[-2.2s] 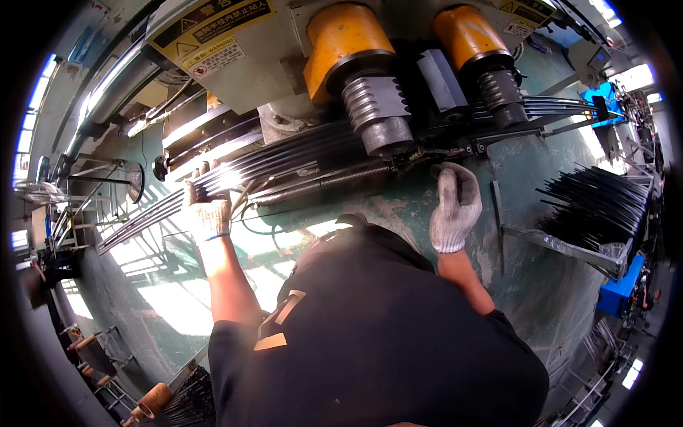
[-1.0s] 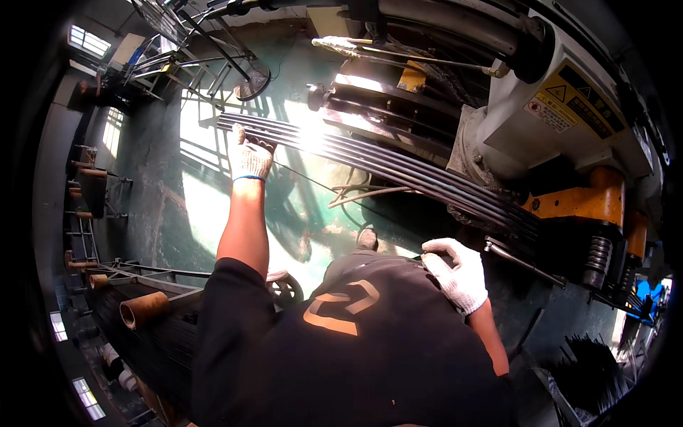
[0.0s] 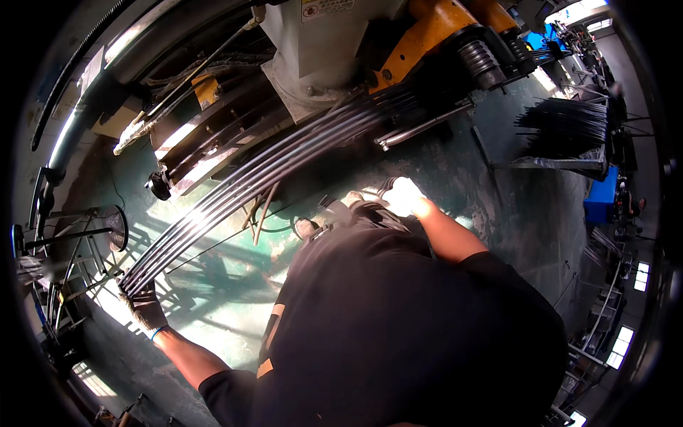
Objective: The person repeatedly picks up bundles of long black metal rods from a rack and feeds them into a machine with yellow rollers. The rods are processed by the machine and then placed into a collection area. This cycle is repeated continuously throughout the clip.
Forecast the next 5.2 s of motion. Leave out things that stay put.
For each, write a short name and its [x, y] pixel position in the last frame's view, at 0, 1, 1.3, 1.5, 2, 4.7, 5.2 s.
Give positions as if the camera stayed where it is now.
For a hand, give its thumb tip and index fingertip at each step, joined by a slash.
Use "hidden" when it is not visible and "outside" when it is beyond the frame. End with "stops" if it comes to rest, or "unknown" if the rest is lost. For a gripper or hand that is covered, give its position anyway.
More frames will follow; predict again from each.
bundle of black metal rods: [315, 139] [388, 102] [382, 86] [382, 86] [477, 63] [481, 48] [481, 45]
left hand: [121, 293]/[121, 271] [285, 185]/[288, 181] [300, 191]/[305, 178] [290, 177]/[298, 168] [269, 84]/[261, 83] unknown
right hand: [380, 195]/[382, 192] [433, 139]/[435, 144] [445, 200]/[446, 204] [450, 203]/[450, 206] [487, 88]/[481, 84] [483, 48]/[477, 45] [483, 49]/[474, 48]

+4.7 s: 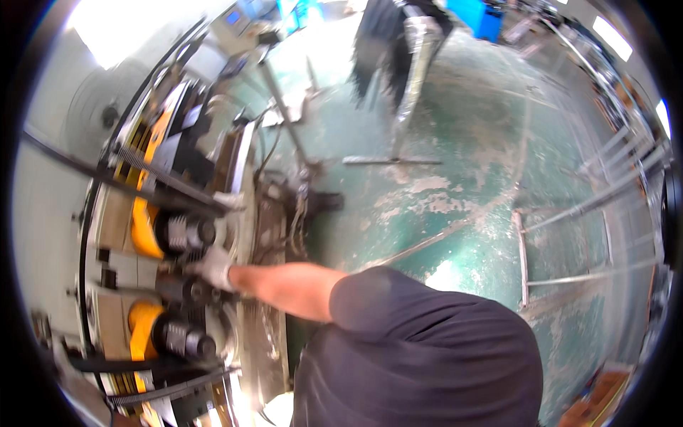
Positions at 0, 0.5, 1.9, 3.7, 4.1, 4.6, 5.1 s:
bundle of black metal rods: [192, 259] [186, 266] [193, 277] hidden hidden hidden hidden
right hand: [188, 268]/[191, 257] [190, 267]/[194, 263] [197, 272]/[199, 269] [422, 86]/[418, 82] [388, 219]/[380, 216] outside outside

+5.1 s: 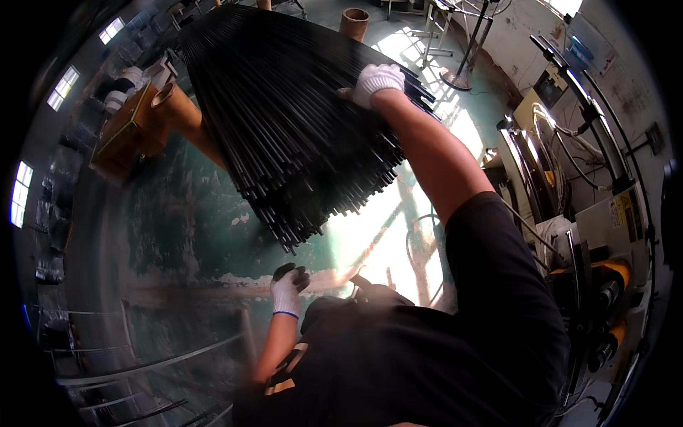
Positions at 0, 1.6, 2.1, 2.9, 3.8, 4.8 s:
bundle of black metal rods: hidden hidden hidden [319, 79] [466, 330] [578, 292]
left hand: [295, 274]/[294, 267] [303, 233]/[309, 229] [305, 251]/[308, 247] [325, 267]/[327, 262] [483, 303]/[485, 304] [551, 120]/[556, 126]
right hand: [344, 89]/[375, 76] [320, 106]/[339, 104] [349, 119]/[367, 129] [395, 154]/[415, 154] [489, 425]/[498, 423] [566, 371]/[565, 365]

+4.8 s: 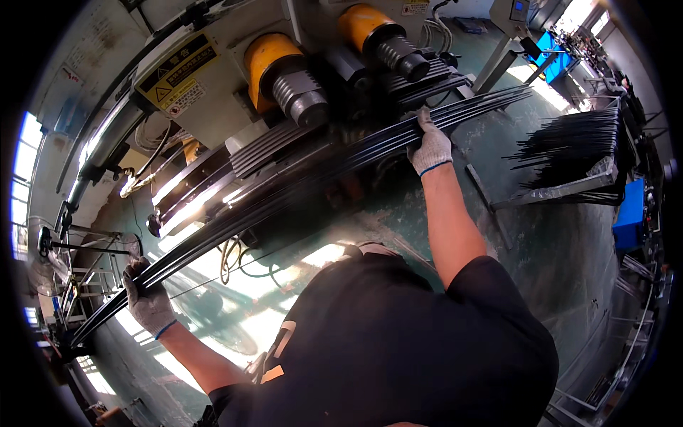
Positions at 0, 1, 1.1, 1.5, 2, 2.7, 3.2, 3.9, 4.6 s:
bundle of black metal rods: [309, 169] [281, 140] [282, 139] [282, 139] [289, 146] [126, 224] [106, 243] stops
left hand: [125, 280]/[127, 269] [165, 212]/[167, 203] [158, 220]/[159, 212] [168, 215]/[169, 208] [195, 189]/[205, 179] [116, 284]/[118, 276] [110, 289]/[110, 285] [112, 289]/[112, 284] [115, 285]/[111, 281]
right hand: [425, 112]/[416, 115] [367, 92]/[363, 99] [371, 93]/[364, 96] [370, 87]/[364, 97] [399, 115]/[389, 112] [384, 220]/[384, 225] [362, 223]/[365, 227] [354, 227]/[357, 232] [359, 238]/[361, 242]

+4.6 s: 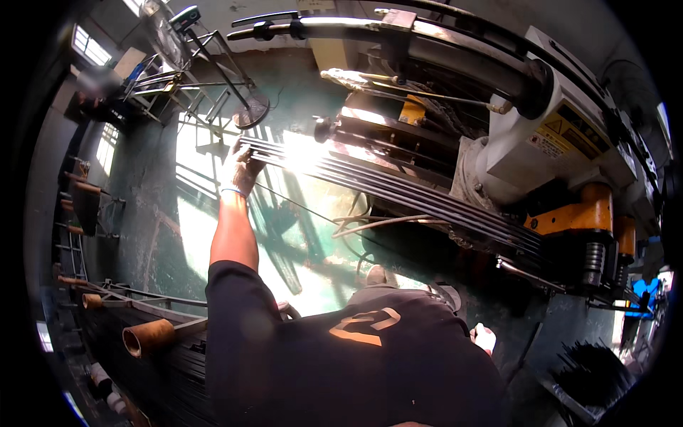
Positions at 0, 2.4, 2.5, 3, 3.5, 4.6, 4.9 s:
bundle of black metal rods: [448, 207] [543, 237] [543, 237] [543, 237] [595, 270] [580, 245] [582, 243]
left hand: [251, 148]/[247, 137] [397, 212]/[403, 211] [401, 217]/[405, 216] [389, 201]/[397, 200] [410, 157]/[418, 143] unknown
right hand: [477, 324]/[476, 328] [484, 333]/[480, 337] [474, 343]/[469, 349] [501, 327]/[497, 331] [581, 296]/[579, 292] [598, 257]/[599, 252] [600, 257]/[600, 252]

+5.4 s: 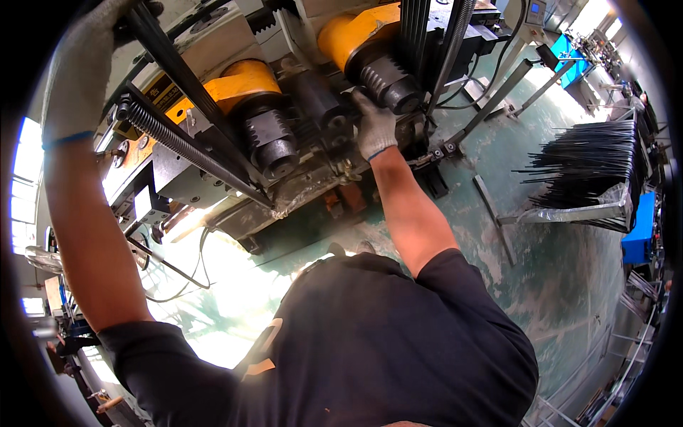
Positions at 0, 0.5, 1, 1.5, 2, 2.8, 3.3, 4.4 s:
bundle of black metal rods: [347, 110] [344, 110] [345, 118] [343, 127] [342, 126] [359, 167] [339, 349] outside
right hand: [357, 95]/[360, 88] [355, 93]/[361, 88] [353, 99]/[356, 94] [354, 108]/[351, 100] [351, 108]/[350, 100] [389, 158]/[393, 134] [272, 245]/[267, 239] outside

